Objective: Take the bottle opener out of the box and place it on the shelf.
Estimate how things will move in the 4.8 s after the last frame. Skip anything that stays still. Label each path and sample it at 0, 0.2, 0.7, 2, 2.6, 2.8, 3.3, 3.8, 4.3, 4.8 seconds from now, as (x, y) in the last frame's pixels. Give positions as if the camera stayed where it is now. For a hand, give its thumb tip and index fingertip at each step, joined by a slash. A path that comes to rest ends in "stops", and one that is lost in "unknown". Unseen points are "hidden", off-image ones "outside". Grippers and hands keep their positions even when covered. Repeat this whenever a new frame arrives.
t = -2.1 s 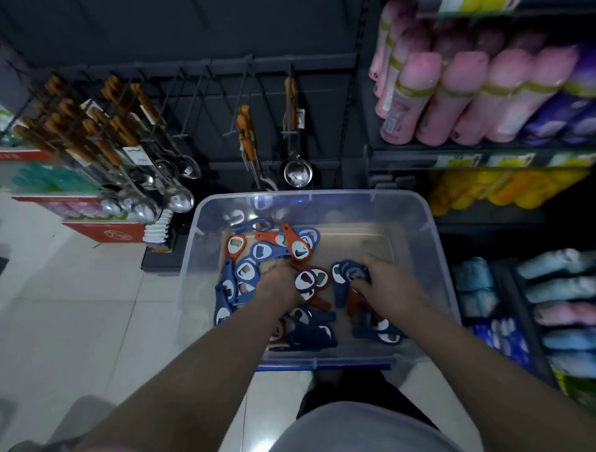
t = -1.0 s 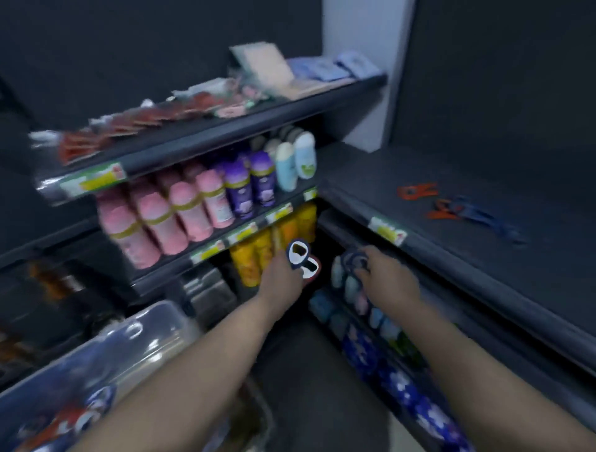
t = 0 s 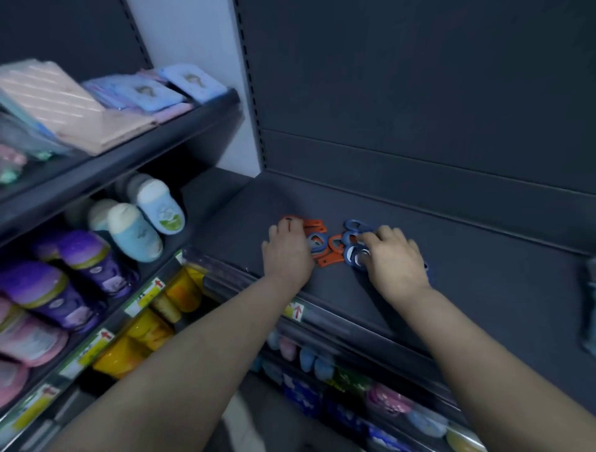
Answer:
bunch of blue bottle openers: (357, 256) (399, 292) stops
bunch of red bottle openers: hidden hidden hidden outside outside outside outside outside outside (219, 373)
bunch of red bottle openers: hidden hidden hidden outside outside outside outside outside outside (294, 375)
left hand: (302, 245)/(297, 223) (286, 257)/(288, 242) outside outside outside outside outside outside outside (216, 369)/(208, 359)
right hand: (368, 251)/(360, 232) (346, 265)/(336, 247) outside outside outside outside outside outside outside (308, 338)/(315, 317)

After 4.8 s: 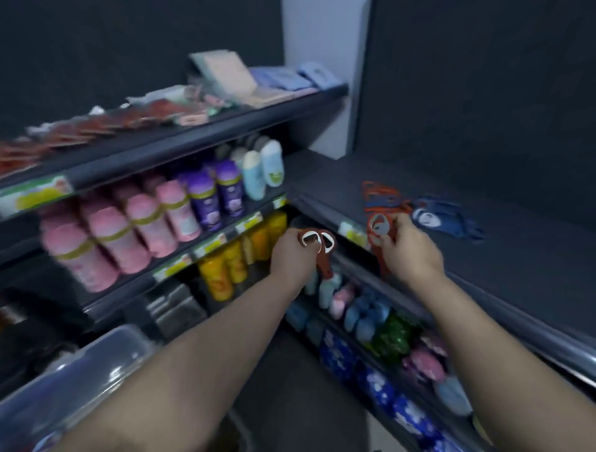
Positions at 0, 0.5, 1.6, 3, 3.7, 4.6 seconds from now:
bunch of red bottle openers: (319, 245) (423, 219) hidden hidden hidden (420, 222)
bunch of red bottle openers: (380, 232) (468, 215) hidden hidden hidden (494, 221)
bunch of blue bottle openers: hidden hidden hidden outside outside (404, 242)
bunch of blue bottle openers: hidden hidden outside outside (43, 443) (462, 241)
left hand: (317, 243)/(311, 239) (423, 218)/(409, 209) outside/(32, 449) outside (5, 441)/outside (395, 223)/(393, 236)
right hand: (386, 231)/(391, 223) (469, 229)/(463, 213) (146, 380)/(121, 368) outside (75, 413)/(79, 398) (465, 239)/(466, 227)

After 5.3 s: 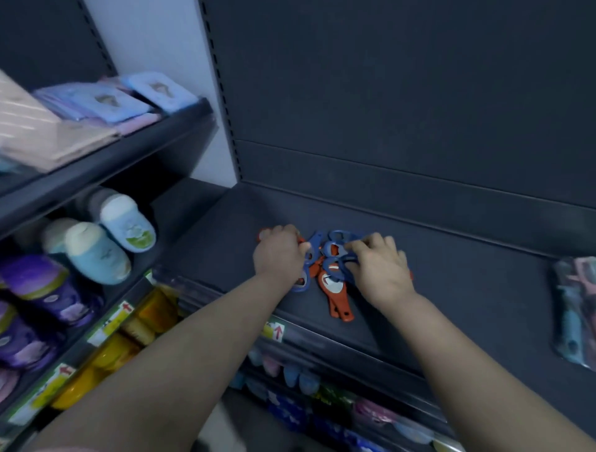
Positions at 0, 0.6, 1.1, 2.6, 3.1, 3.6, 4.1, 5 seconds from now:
bunch of blue bottle openers: (307, 261) (305, 291) hidden hidden hidden hidden hidden hidden
bunch of blue bottle openers: (341, 263) (366, 289) hidden hidden hidden hidden hidden hidden
bunch of blue bottle openers: hidden hidden hidden outside outside outside outside (327, 272)
bunch of blue bottle openers: hidden hidden outside outside outside outside outside (404, 288)
left hand: (305, 239)/(294, 237) (247, 352)/(243, 342) outside outside outside outside outside (321, 282)/(308, 273)
right hand: (355, 258)/(349, 238) (317, 351)/(298, 330) outside outside outside outside outside (419, 283)/(417, 268)

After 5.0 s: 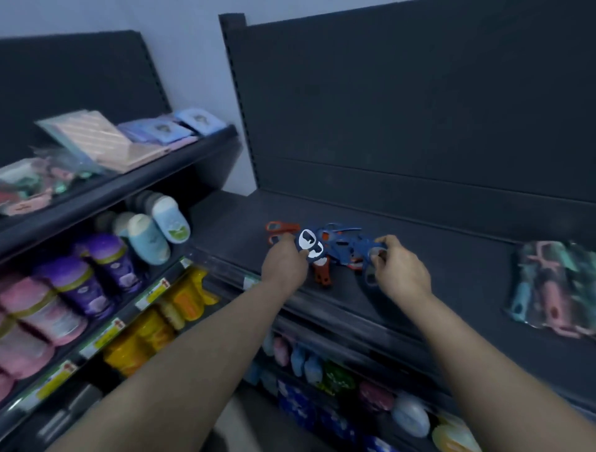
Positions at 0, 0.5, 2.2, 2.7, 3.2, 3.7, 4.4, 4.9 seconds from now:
bunch of blue bottle openers: (311, 245) (319, 233) hidden hidden hidden hidden hidden hidden
bunch of blue bottle openers: (372, 258) (358, 243) hidden hidden hidden hidden hidden hidden
left hand: (304, 250)/(296, 245) (307, 223)/(300, 215) outside outside outside outside outside outside
right hand: (379, 249)/(380, 240) (367, 231)/(372, 223) outside outside outside outside outside outside

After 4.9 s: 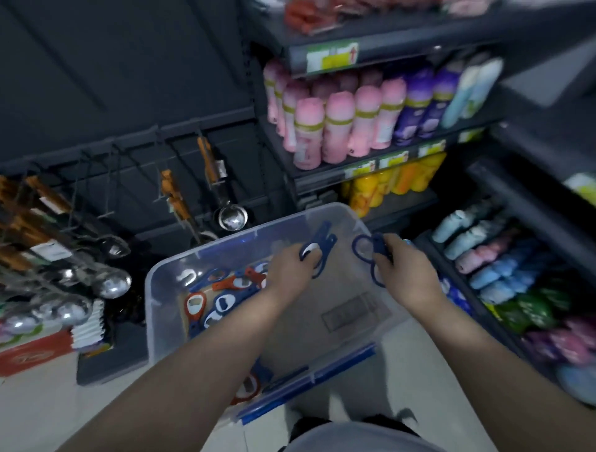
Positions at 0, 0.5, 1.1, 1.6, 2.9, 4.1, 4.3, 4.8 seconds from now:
bunch of blue bottle openers: (318, 249) (562, 231) outside outside hidden hidden hidden hidden
bunch of blue bottle openers: (372, 253) outside outside outside hidden hidden hidden hidden
bunch of blue bottle openers: hidden hidden hidden hidden hidden hidden (219, 287) (235, 284)
bunch of blue bottle openers: hidden hidden hidden hidden hidden hidden (265, 270) (283, 276)
left hand: (317, 249)/(309, 266) (554, 230)/(543, 241) outside outside (279, 300)/(275, 290) (224, 331)/(201, 311) (249, 336)/(228, 306) (229, 293)/(218, 282)
right hand: (377, 251)/(377, 240) outside outside outside (376, 277)/(359, 268) (269, 288)/(246, 265) (277, 297)/(256, 278) (296, 277)/(292, 270)

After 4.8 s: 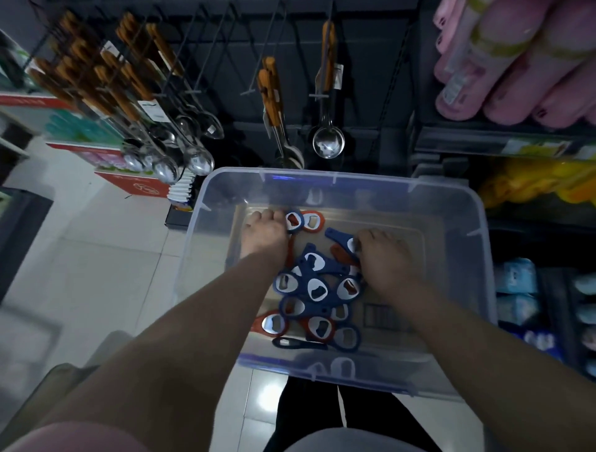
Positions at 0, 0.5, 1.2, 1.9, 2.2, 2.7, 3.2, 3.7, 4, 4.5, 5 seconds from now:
bunch of blue bottle openers: (292, 222) (305, 251) (277, 264) (508, 258) outside outside outside outside outside hidden hidden
bunch of blue bottle openers: (345, 241) (359, 248) (316, 276) outside outside hidden outside outside outside hidden hidden
left hand: (281, 229)/(276, 211) (307, 256)/(301, 266) (268, 260)/(269, 252) (486, 259)/(501, 244) outside outside outside outside outside (371, 287)/(379, 265) (284, 279)/(281, 276)
right hand: (358, 251)/(358, 239) (369, 247)/(372, 252) (331, 285)/(336, 268) outside outside unknown

